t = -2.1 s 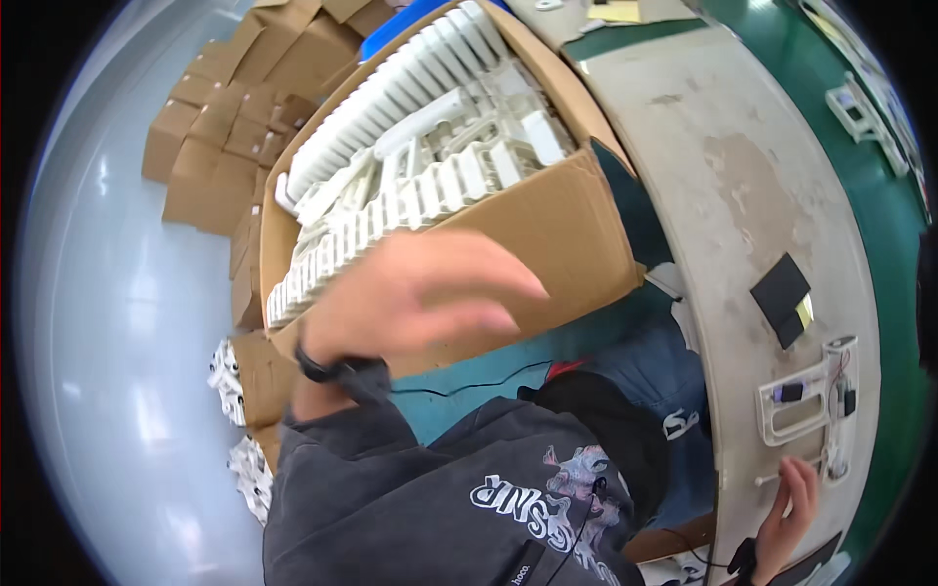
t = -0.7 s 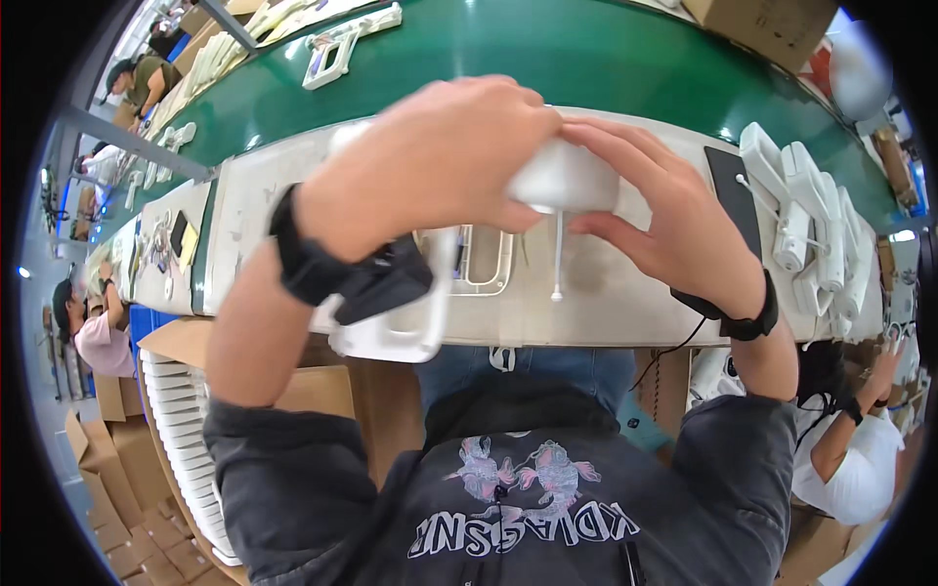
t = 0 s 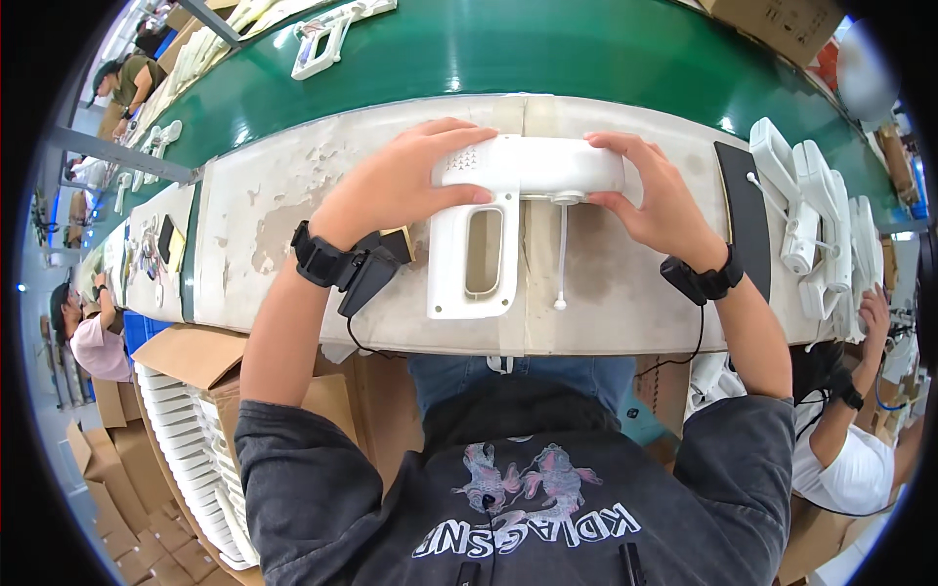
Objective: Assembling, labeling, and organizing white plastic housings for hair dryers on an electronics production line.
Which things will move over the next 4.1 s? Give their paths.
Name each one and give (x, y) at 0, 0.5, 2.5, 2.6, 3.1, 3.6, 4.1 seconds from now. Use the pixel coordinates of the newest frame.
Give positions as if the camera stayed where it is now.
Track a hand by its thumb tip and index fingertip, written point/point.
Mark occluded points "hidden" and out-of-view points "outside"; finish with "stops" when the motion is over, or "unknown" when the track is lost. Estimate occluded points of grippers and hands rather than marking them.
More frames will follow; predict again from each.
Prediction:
open white housing with motor and wires: (334, 29) (334, 29) (334, 29) (334, 29) (334, 29) (375, 10) (354, 3)
black foam pad sheet with yellow backing: (393, 245) (393, 245) (393, 245) (393, 245) (390, 257) (404, 264) (398, 268)
left hand: (482, 198)/(491, 139) (484, 200)/(494, 147) (338, 251)/(302, 227) (343, 254)/(304, 230) (406, 249)/(356, 213) (433, 268)/(404, 239) (416, 266)/(388, 227)
right hand: (600, 194)/(596, 143) (589, 202)/(577, 147) (875, 276)/(879, 270) (875, 272)/(876, 262) (470, 110)/(470, 122) (381, 46)/(376, 44) (383, 54)/(380, 48)

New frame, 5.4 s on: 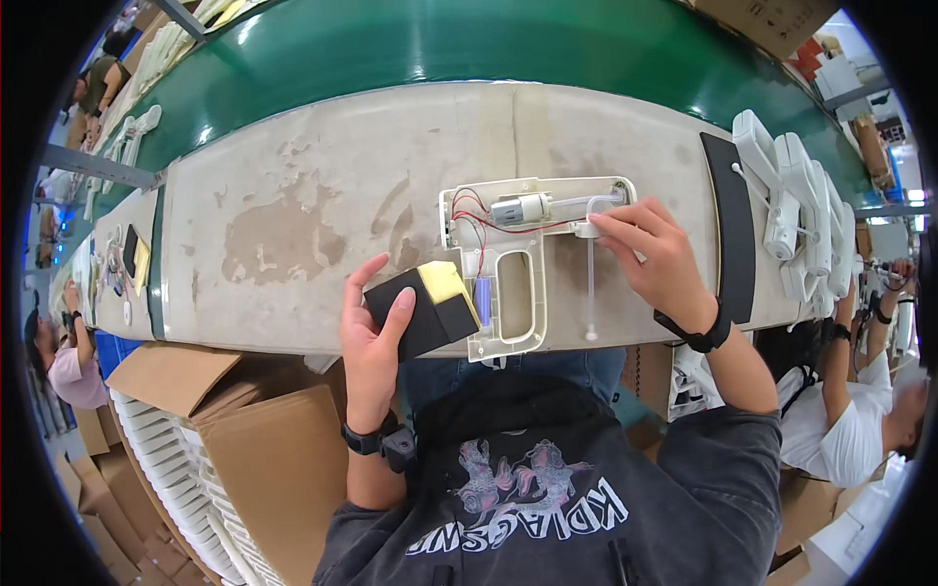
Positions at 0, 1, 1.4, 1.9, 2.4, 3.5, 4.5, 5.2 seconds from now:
black foam pad sheet with yellow backing: (422, 309) (478, 312) (474, 310) (477, 331) (404, 307) (411, 293) (370, 267) (367, 266)
small black foam pad: hidden hidden hidden (529, 365) (538, 204) (523, 207) stops
small black foam pad: hidden hidden hidden hidden (448, 343) (453, 324) (483, 308) (478, 309)
left hand: (407, 292)/(384, 256) (493, 321)/(459, 268) (514, 345)/(465, 280) (493, 390)/(469, 304) (433, 353)/(403, 295) (438, 330)/(409, 281) (389, 297)/(313, 268) (357, 400)/(335, 368)
right hand: (609, 244)/(596, 220) (605, 267)/(581, 234) (535, 339)/(523, 299) (539, 385)/(531, 345) (546, 224)/(550, 191) (537, 216)/(522, 189) (523, 303)/(480, 299) (598, 248)/(567, 240)

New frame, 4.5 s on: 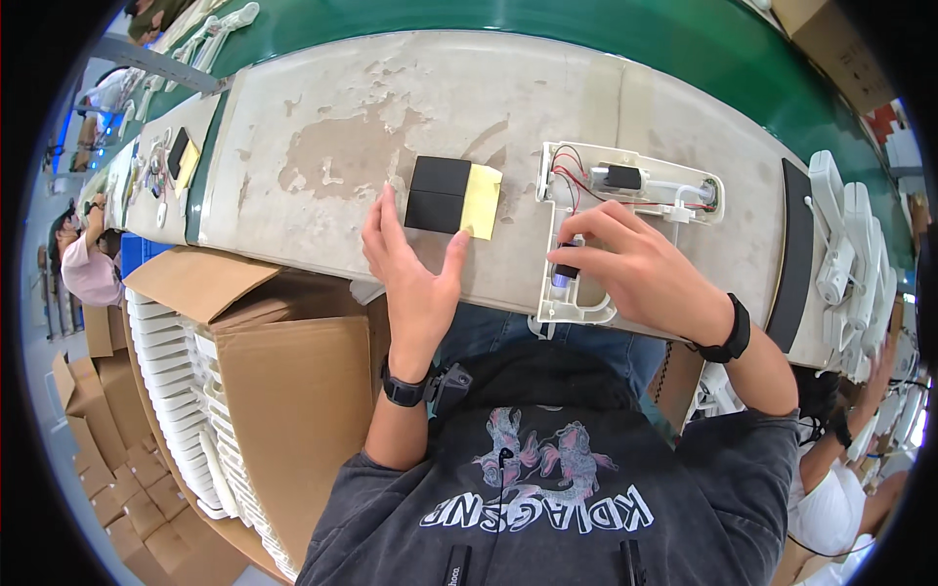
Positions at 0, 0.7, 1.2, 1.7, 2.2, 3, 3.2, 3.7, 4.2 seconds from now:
open white housing with motor and wires: (605, 198) (605, 198) (605, 198) (605, 198) (605, 198) (605, 198) (605, 198) (603, 230) (601, 264)
white plastic housing cover: hidden hidden hidden (210, 334) (78, 457) (617, 178) (610, 183) (611, 193) (619, 187)
left hand: (459, 235)/(385, 188) (406, 334)/(392, 294) (193, 392)/(181, 376) (213, 357)/(208, 355) (141, 462)/(141, 435) (534, 216)/(570, 222) (483, 155)/(475, 123) (573, 190)/(573, 136) (591, 210)/(592, 129)
right hand: (598, 271)/(560, 256) (682, 235)/(657, 218) (689, 238)/(676, 223) (727, 261)/(717, 247) (732, 231)/(725, 204) (730, 221)/(752, 159) (714, 217)/(727, 159) (703, 224)/(709, 167) (712, 216)/(723, 154)

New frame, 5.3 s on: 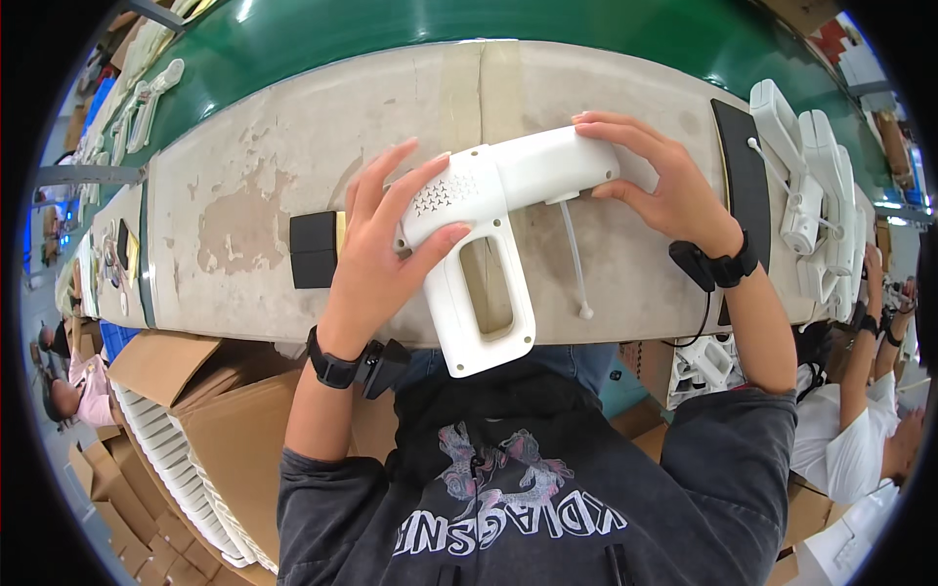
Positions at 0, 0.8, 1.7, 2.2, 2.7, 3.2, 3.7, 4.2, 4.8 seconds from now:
white plastic housing cover: (484, 198) (521, 309) (858, 232) hidden hidden hidden hidden hidden hidden
black foam pad sheet with yellow backing: (319, 249) (319, 249) (319, 249) (319, 249) (339, 249) (325, 253) (355, 220) (360, 205) (370, 195)
left hand: (457, 226)/(440, 159) (469, 351)/(478, 248) (310, 185)/(306, 145) (288, 225)/(266, 201) (375, 259)/(303, 211) (366, 255)/(293, 211) (383, 220)/(328, 189) (403, 198)/(335, 168) (404, 195)/(360, 177)
right hand: (604, 191)/(582, 128) (622, 337)/(608, 250) (865, 275)/(848, 273) (843, 301)/(838, 290) (609, 264)/(602, 259) (570, 254)/(569, 244) (547, 263)/(555, 249) (558, 239)/(564, 220) (588, 218)/(585, 204)

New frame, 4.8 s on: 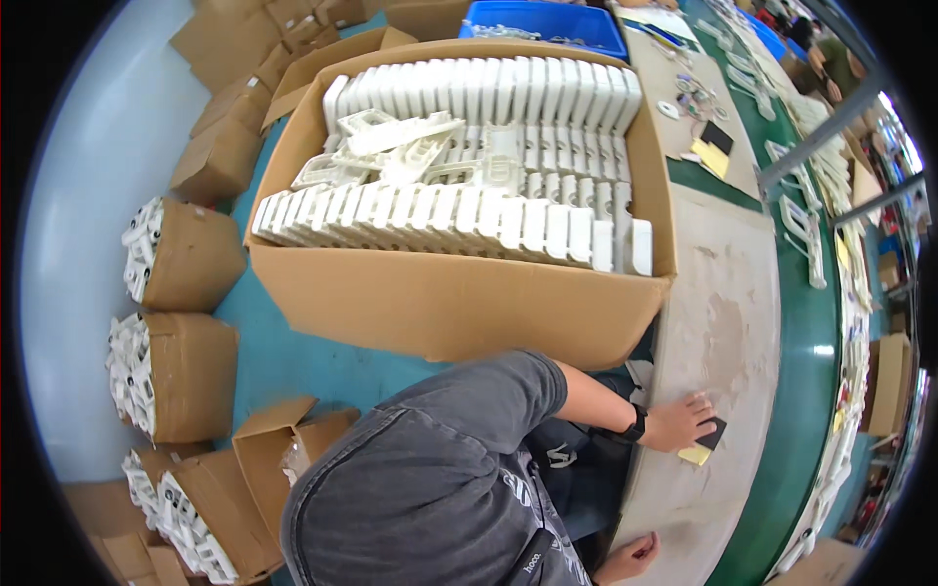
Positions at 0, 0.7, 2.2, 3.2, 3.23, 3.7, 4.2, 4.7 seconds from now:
left hand: (690, 448)/(709, 425) (696, 455)/(717, 434) (682, 420)/(706, 407) (683, 417)/(703, 403) (683, 417)/(703, 403) (684, 422)/(702, 409) stops

